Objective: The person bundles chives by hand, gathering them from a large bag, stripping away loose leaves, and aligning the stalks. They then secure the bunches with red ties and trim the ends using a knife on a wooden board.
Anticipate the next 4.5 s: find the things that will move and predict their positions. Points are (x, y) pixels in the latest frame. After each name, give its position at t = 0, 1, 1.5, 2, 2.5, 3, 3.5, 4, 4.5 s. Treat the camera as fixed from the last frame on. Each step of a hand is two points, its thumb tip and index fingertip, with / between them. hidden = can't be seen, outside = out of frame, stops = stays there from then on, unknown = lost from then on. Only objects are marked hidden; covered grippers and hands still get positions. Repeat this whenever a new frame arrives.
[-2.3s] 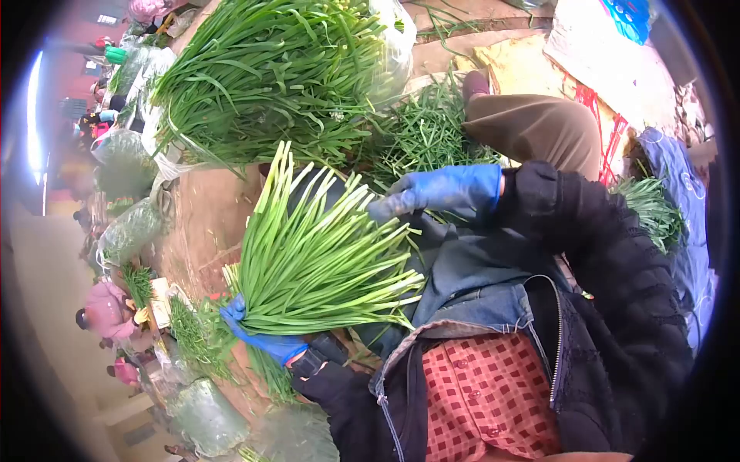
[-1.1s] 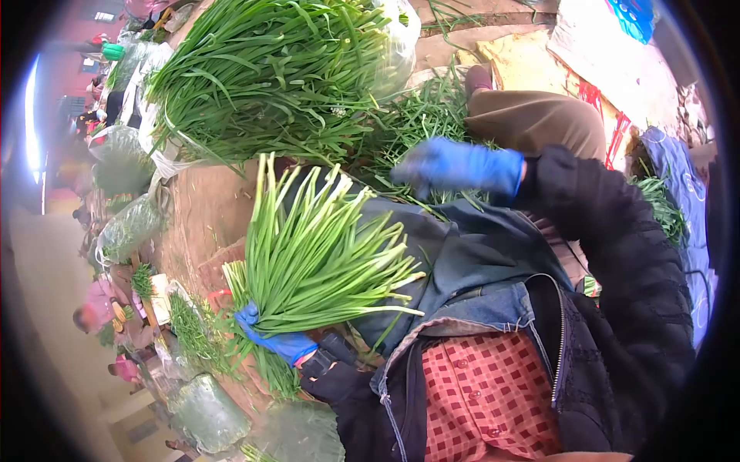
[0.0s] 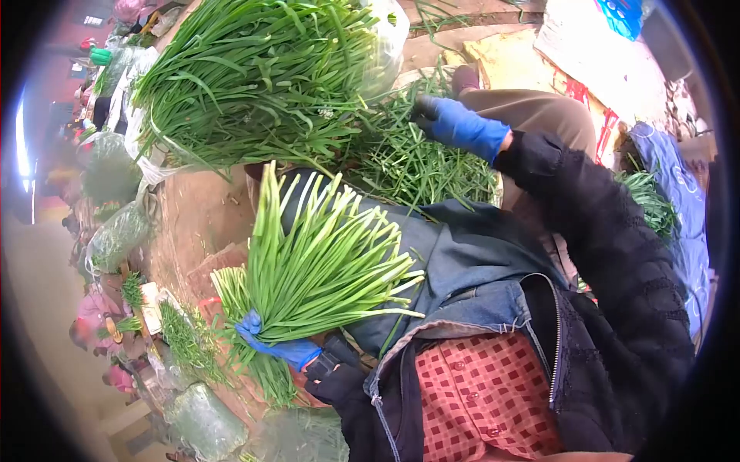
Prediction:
bunch of cleaned chives: (308, 284) (309, 280) (307, 278) (304, 276) (293, 258) (296, 261) (292, 269) stops
left hand: (240, 324)/(255, 330) (234, 322)/(251, 327) (227, 319)/(245, 322) (244, 311)/(250, 307) (233, 301)/(237, 296) (248, 303)/(244, 294) (218, 320)/(230, 315) (226, 326)/(235, 324) (231, 320)/(243, 320)
right hand: (411, 127)/(411, 123) (360, 200)/(355, 196) (348, 186)/(345, 179) (402, 185)/(394, 174) (374, 188)/(368, 182) (374, 181)/(370, 174) (361, 198)/(355, 185) (449, 139)/(452, 137) (353, 200)/(353, 201)

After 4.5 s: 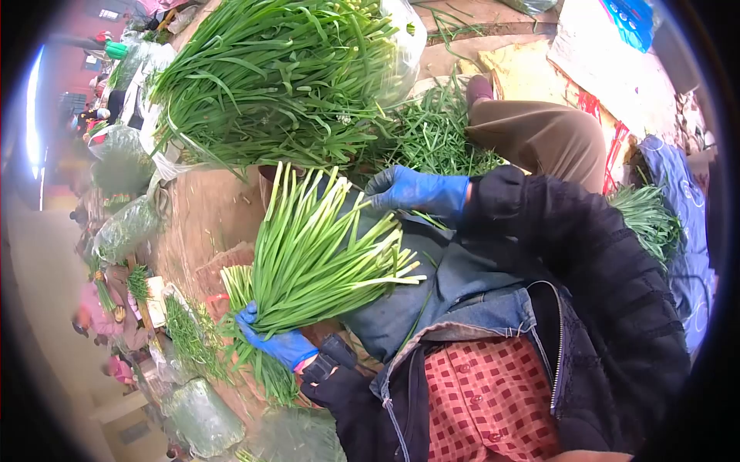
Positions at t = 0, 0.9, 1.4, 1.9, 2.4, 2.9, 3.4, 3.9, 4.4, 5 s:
bunch of cleaned chives: (305, 273) (305, 278) (293, 269) (296, 260) (298, 262) (300, 261) (302, 261) (302, 259) (305, 260) (283, 284)
left hand: (240, 317)/(252, 318) (233, 318)/(244, 319) (230, 309)/(231, 303) (221, 310)/(230, 301) (232, 309)/(239, 302) (246, 306)/(253, 297) (247, 308)/(252, 296) (250, 306)/(256, 295) (256, 305)/(259, 295) (206, 336)/(224, 345)
right hand: (368, 204)/(366, 206) (363, 192)/(365, 195) (401, 230)/(385, 209) (429, 176)/(430, 169) (408, 219)/(400, 211) (413, 268)/(392, 258) (441, 149)/(439, 139) (431, 233)/(418, 217) (394, 213)/(391, 207) (439, 171)/(433, 160)

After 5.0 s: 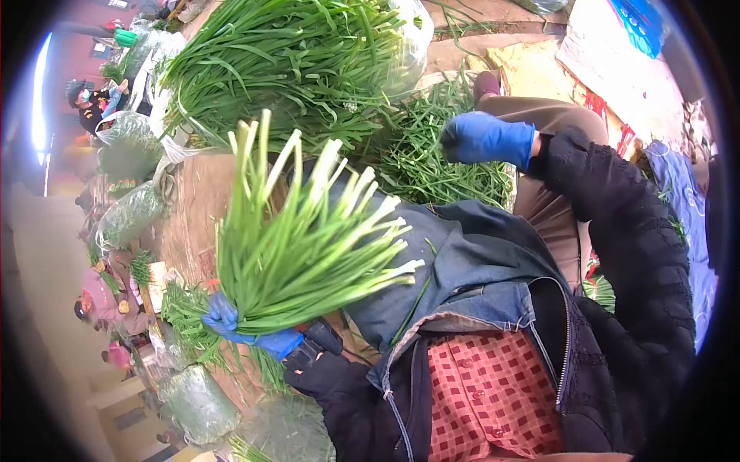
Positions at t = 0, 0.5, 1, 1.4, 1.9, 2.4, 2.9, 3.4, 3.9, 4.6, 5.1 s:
bunch of cleaned chives: (284, 266) (302, 277) (279, 264) (228, 188) (365, 66) (306, 232) (281, 251) (292, 269) (298, 270) (290, 260) (281, 259)
left hand: (206, 314)/(222, 324) (211, 318)/(229, 322) (187, 270)/(203, 260) (99, 161)/(126, 140) (310, 103)/(265, 29) (215, 225)/(217, 183) (205, 269)/(200, 242) (218, 289)/(202, 261) (229, 270)/(235, 259) (235, 277)/(237, 263) (227, 293)/(228, 277)
right hand: (442, 160)/(437, 150) (424, 167)/(418, 162) (371, 192)/(353, 142) (423, 23)/outside (384, 142)/(344, 106) (410, 152)/(386, 162) (378, 176)/(373, 163) (369, 186)/(354, 155) (378, 184)/(367, 183) (393, 231)/(372, 226) (466, 177)/(462, 161)

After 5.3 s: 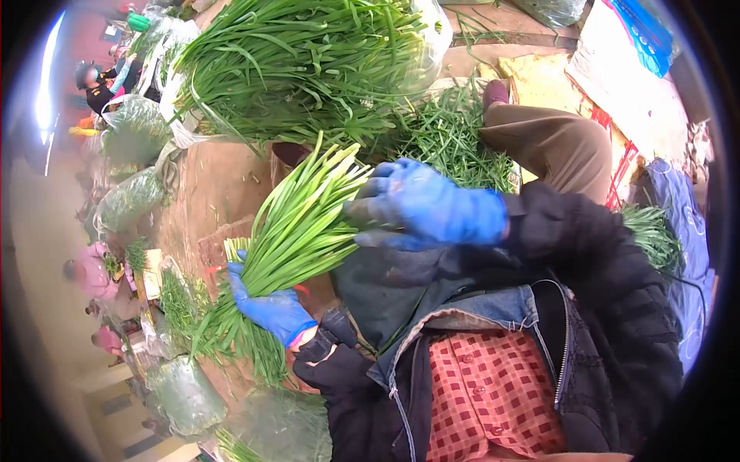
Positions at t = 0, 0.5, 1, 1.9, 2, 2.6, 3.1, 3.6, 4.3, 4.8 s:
bunch of cleaned chives: (284, 243) (293, 249) (288, 242) (292, 250) (295, 253) (241, 237) (370, 231) (410, 277) (378, 325) (390, 321)
left hand: (231, 274)/(230, 261) (242, 280)/(242, 267) (234, 277)/(235, 260) (238, 271)/(236, 250) (233, 275)/(234, 252) (169, 293)/(162, 275) (393, 237)/(421, 209) (287, 302)/(283, 233) (320, 295)/(292, 254) (332, 289)/(306, 262)
right hand: (372, 238)/(359, 213) (429, 157)/(437, 145) (415, 201)/(417, 214) (384, 217)/(372, 218) (410, 184)/(401, 193) (353, 259)/(323, 265) (279, 158)/(280, 199) (396, 268)/(346, 257) (347, 298)/(329, 271) (292, 334)/(263, 304)

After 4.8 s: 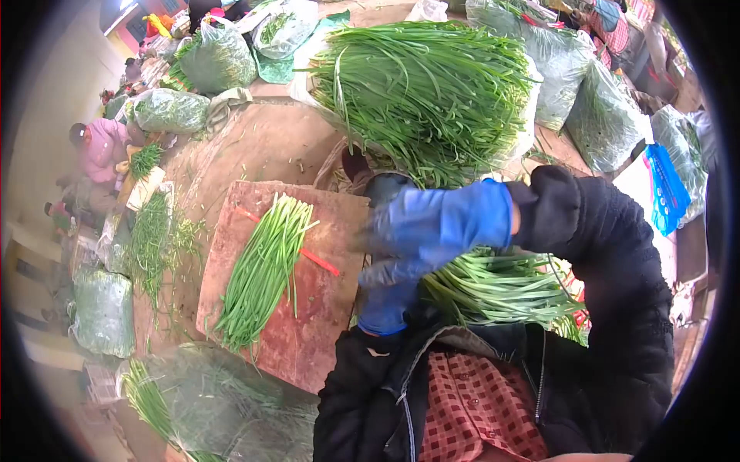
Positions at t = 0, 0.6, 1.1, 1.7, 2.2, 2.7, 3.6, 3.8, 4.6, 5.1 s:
bunch of cleaned chives: (460, 286) (424, 250) (320, 272) (192, 265) (267, 255) (269, 251) (269, 252) (263, 269) (266, 258) (264, 261)
left hand: (430, 247)/(416, 222) (374, 229)/(360, 192) (296, 253)/(287, 229) (206, 234)/(198, 213) (274, 239)/(257, 222) (300, 250)/(266, 208) (295, 248)/(267, 217) (296, 250)/(269, 220) (299, 245)/(254, 198) (409, 177)/(385, 141)
right hand: (386, 266)/(360, 237) (410, 279)/(391, 240) (394, 279)/(368, 247) (408, 223)/(398, 228) (354, 232)/(359, 239) (295, 224)/(293, 231) (270, 199)/(266, 178) (296, 242)/(261, 211) (447, 95)/(440, 93) (522, 41)/(517, 41)

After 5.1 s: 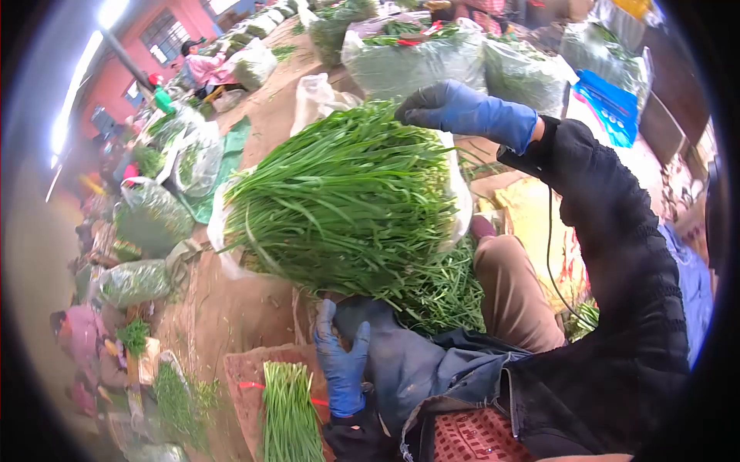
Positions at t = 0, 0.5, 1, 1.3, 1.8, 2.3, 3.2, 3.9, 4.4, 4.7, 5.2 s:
large plastic bag of chives: (345, 199) (345, 199) (345, 199) (345, 199) (345, 199) (345, 199) (342, 199) (342, 177) (340, 163) (339, 159) (335, 168)
handful of untrimmed chives: hidden hidden (281, 161) (288, 159) (282, 145) (286, 155) hidden hidden hidden hidden hidden
left hand: (365, 328)/(327, 307) (364, 259)/(340, 242) (351, 244)/(327, 238) (352, 244)/(325, 236) (349, 246)/(323, 241) (329, 253)/(296, 258) (341, 257)/(341, 249) (342, 209)/(345, 211) (345, 193)/(329, 178) (353, 204)/(332, 191) (351, 223)/(340, 216)
right hand: (409, 122)/(403, 121) (430, 119)/(418, 115) (265, 193)/(253, 148) (267, 183)/(265, 173) (264, 159)/(270, 157) (266, 166)/(268, 160) (383, 227)/(342, 197) (369, 192)/(344, 155) (366, 153)/(346, 120) (372, 161)/(345, 127) (375, 193)/(346, 153)

